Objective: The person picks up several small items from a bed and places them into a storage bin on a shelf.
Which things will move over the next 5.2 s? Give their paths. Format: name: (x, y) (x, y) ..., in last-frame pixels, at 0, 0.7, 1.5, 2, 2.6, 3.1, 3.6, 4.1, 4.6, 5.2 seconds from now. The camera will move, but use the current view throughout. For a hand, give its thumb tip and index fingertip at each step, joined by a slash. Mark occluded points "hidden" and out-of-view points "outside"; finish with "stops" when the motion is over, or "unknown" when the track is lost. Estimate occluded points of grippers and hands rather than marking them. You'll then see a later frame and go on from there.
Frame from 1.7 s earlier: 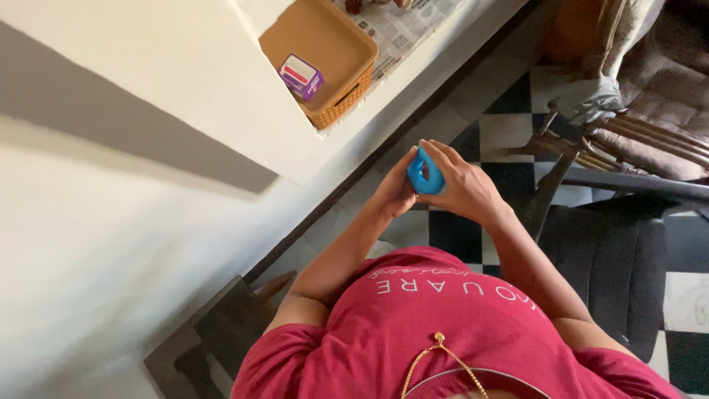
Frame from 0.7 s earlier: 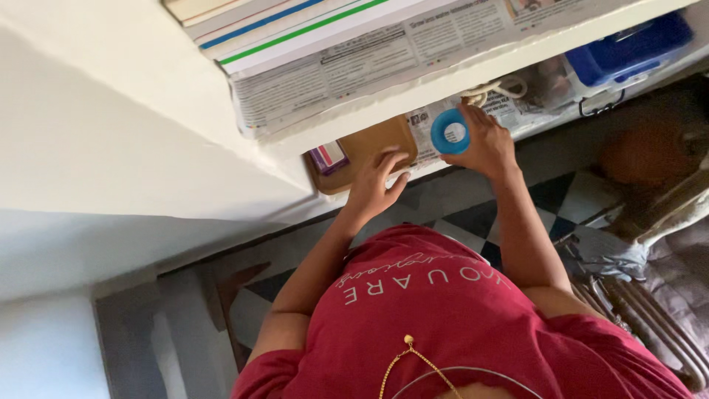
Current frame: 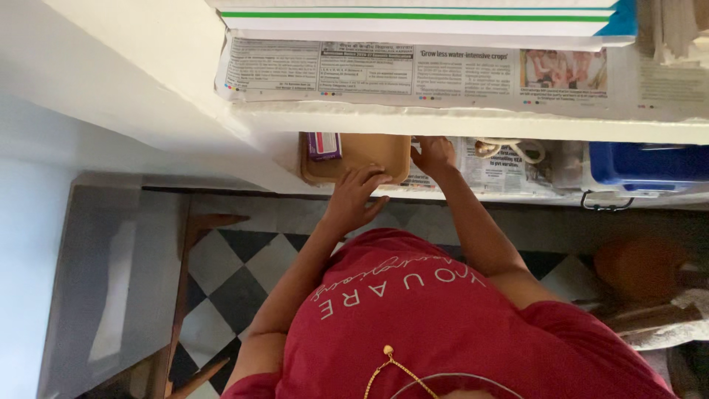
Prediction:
left hand: (385, 201)/(388, 177) (377, 209)/(379, 190) (216, 285)/(210, 273) (133, 340)/(128, 337) outside outside outside outside outside outside
right hand: (409, 148)/(414, 134) (422, 133)/(416, 127) (161, 341)/(130, 313) outside/(58, 393) outside outside outside outside outside outside

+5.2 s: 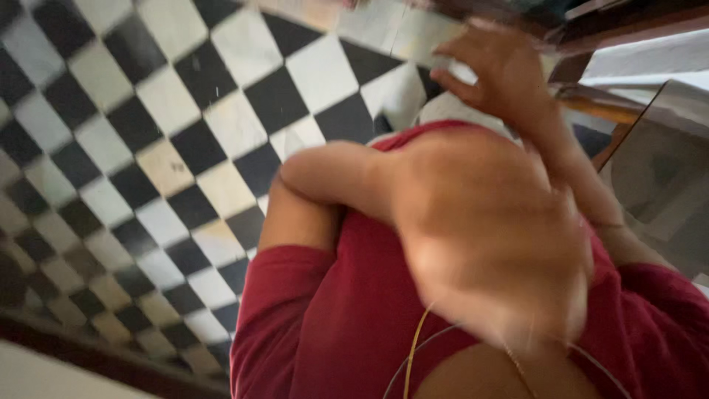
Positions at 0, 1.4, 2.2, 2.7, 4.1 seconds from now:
left hand: (516, 110)/(530, 89) outside unknown
right hand: (443, 71)/(448, 46) outside unknown

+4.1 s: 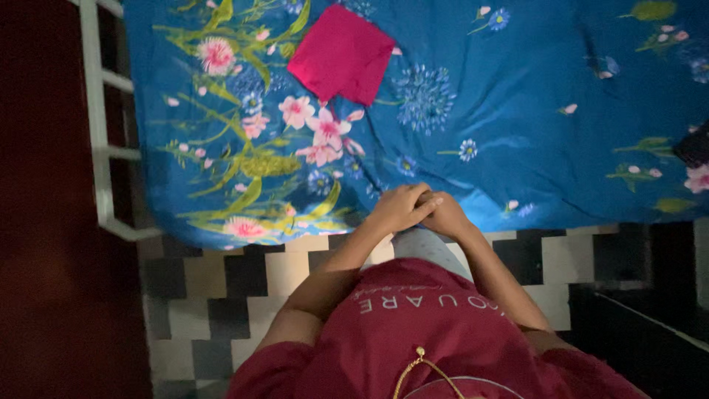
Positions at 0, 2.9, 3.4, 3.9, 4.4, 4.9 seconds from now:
pink Vaseline lotion bottle: hidden hidden (423, 137) (412, 172) (433, 304) outside

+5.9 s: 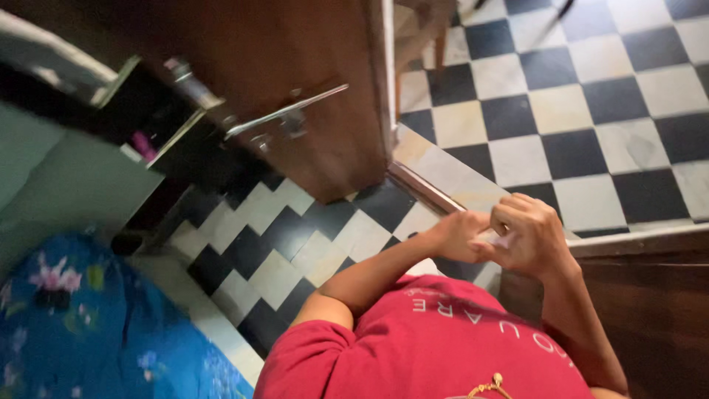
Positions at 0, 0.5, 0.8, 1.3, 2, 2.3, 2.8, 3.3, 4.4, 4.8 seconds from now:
pink Vaseline lotion bottle: (494, 236) (557, 129) (573, 64) (584, 1) outside outside outside outside outside outside
left hand: (495, 254)/(497, 235) (556, 150)/(566, 134) (573, 89)/(579, 75) (573, 35)/(569, 21) outside outside outside outside outside outside
right hand: (467, 242)/(508, 232) (537, 107)/(586, 118) (564, 37)/(609, 46) outside outside outside outside outside outside outside

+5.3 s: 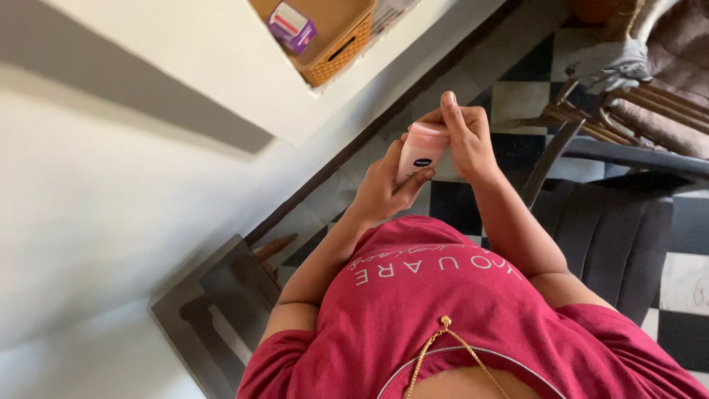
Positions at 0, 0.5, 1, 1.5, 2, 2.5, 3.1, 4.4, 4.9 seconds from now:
pink Vaseline lotion bottle: (421, 158) (433, 96) (417, 41) (365, 27) (285, 175) (286, 397) outside outside outside
left hand: (431, 170)/(419, 146) (437, 108)/(435, 72) (420, 53)/(417, 16) (378, 32)/(357, 18) (295, 170)/(259, 176) (284, 392)/outside outside outside outside
right hand: (445, 101)/(416, 122) (475, 32)/(436, 52) (420, 43)/outside (361, 21)/outside (284, 178)/(253, 168) outside outside outside outside

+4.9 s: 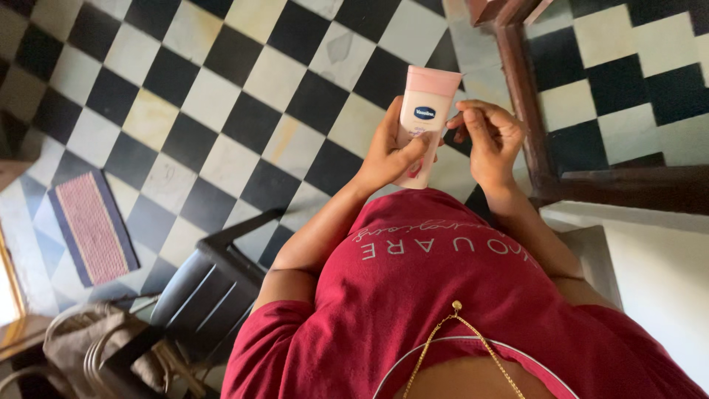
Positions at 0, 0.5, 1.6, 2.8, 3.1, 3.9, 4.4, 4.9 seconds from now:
pink Vaseline lotion bottle: (423, 125) (527, 6) outside outside outside outside outside outside
left hand: (429, 135)/(429, 106) (528, 14)/outside outside outside outside outside outside outside
right hand: (468, 113)/(461, 112) (544, 31)/(549, 23) outside outside outside outside outside outside

